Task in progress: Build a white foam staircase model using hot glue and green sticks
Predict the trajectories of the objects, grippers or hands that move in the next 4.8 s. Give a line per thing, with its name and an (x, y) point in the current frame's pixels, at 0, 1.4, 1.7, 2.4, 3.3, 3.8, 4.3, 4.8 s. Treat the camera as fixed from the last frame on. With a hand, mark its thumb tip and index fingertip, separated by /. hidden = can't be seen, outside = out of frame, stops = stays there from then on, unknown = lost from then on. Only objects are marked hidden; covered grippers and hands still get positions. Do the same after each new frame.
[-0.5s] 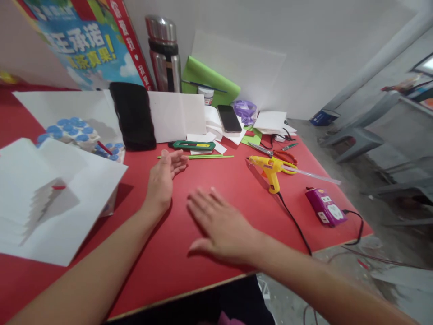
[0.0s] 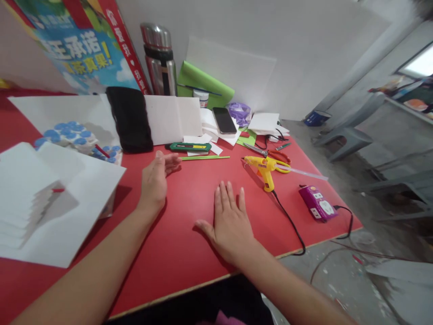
white foam staircase model: (49, 201) (49, 201) (49, 201) (49, 201) (49, 201) (19, 205) (203, 171) (224, 210)
long green stick: (203, 158) (203, 158) (203, 158) (203, 158) (203, 158) (203, 158) (197, 161) (190, 164)
left hand: (158, 149)/(177, 157) (170, 148)/(182, 160) (172, 149)/(183, 160) (168, 162)/(165, 143) (182, 170)/(184, 168) unknown
right hand: (185, 218)/(211, 186) (278, 272)/(305, 251) (249, 256)/(267, 222) unknown

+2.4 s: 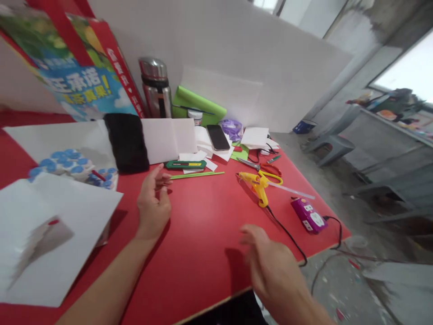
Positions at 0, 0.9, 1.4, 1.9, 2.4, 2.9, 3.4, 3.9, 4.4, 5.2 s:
white foam staircase model: (47, 235) (47, 235) (26, 244) (203, 199) (223, 235) (224, 232) (182, 214) (181, 214) (168, 205) (164, 209)
long green stick: (196, 175) (196, 175) (196, 175) (195, 186) (194, 196) (191, 206) (155, 193) (146, 178) (157, 157) hidden
long green stick: (186, 175) (186, 175) (186, 175) (186, 179) (185, 183) (184, 186) (122, 148) (133, 137) (120, 128) hidden
left hand: (168, 184)/(165, 166) (181, 190)/(183, 187) unknown

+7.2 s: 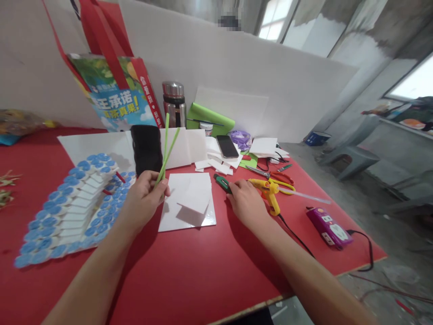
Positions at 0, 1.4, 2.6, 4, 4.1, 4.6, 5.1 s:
long green stick: (168, 155) (230, 181) (228, 184) (225, 185) (224, 185) (139, 175) (163, 189)
long green stick: (166, 146) hidden (164, 184) (144, 218) stops
green utility knife: (224, 184) (236, 188) stops
right hand: (232, 193)/(230, 191) (227, 171)/(229, 179) (226, 174)/(221, 179) (224, 173)/(228, 183) (219, 177)/(224, 186) (222, 189)/(213, 178) (210, 225)/(205, 180)

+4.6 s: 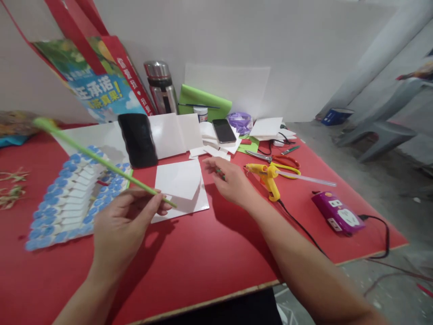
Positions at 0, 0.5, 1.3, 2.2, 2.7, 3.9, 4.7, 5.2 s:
long green stick: (108, 165) (144, 179) (162, 179) (162, 171) (166, 170) (176, 172) (172, 171) (163, 169)
left hand: (163, 195)/(160, 198) (178, 204)/(178, 204) (186, 206)/(184, 204) (189, 204)/(186, 202) (189, 204)/(186, 202) (191, 205)/(186, 203) (193, 204)/(189, 204) (187, 208)/(186, 205)
right hand: (210, 176)/(200, 165) (201, 213)/(195, 168) (200, 210)/(198, 169) (200, 211)/(197, 172) stops

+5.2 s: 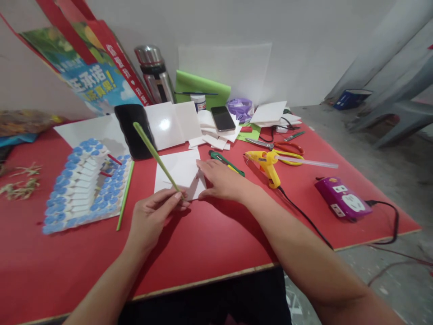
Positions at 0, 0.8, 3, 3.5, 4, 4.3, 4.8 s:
long green stick: (157, 157) (203, 139) (212, 124) (230, 146) (221, 152) (217, 150) (208, 143)
red and yellow scissors: (283, 151) (283, 151) hidden (255, 206) (237, 182) (227, 168) (221, 154)
left hand: (182, 194)/(183, 192) (206, 181)/(209, 187) (190, 171)/(188, 186) (209, 181)/(207, 198) (206, 183)/(208, 194) (203, 181)/(209, 194) (201, 179)/(209, 192)
right hand: (200, 197)/(195, 163) (188, 164)/(201, 170) unknown

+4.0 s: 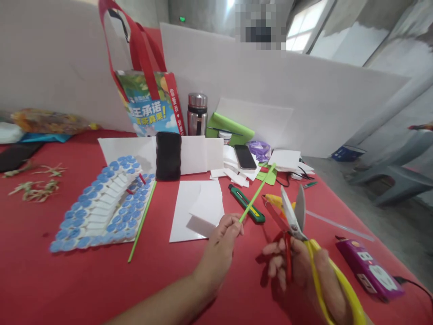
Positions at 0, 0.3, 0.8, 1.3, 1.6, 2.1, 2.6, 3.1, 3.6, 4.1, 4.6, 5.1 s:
long green stick: (257, 193) (255, 191) (248, 183) (256, 186) (270, 199) (267, 200) (267, 200) (262, 199) (259, 200) (258, 201) (221, 186) (221, 186)
red and yellow scissors: (281, 230) (274, 216) (272, 202) (296, 257) (284, 258) (274, 252) (273, 251) (269, 244) (267, 243) (267, 243) (265, 239) (271, 243)
short green stick piece: hidden hidden hidden hidden hidden hidden hidden hidden hidden hidden (239, 221) (247, 237)
left hand: (238, 222)/(239, 234) (238, 219)/(241, 235) (237, 218)/(242, 233) (242, 219)/(241, 232) (250, 224)/(244, 241) (248, 225)/(244, 239) (244, 227)/(242, 238) (247, 224)/(243, 235) (246, 219)/(242, 231) (244, 222)/(239, 232) (242, 219)/(238, 231) (258, 230)/(247, 233)

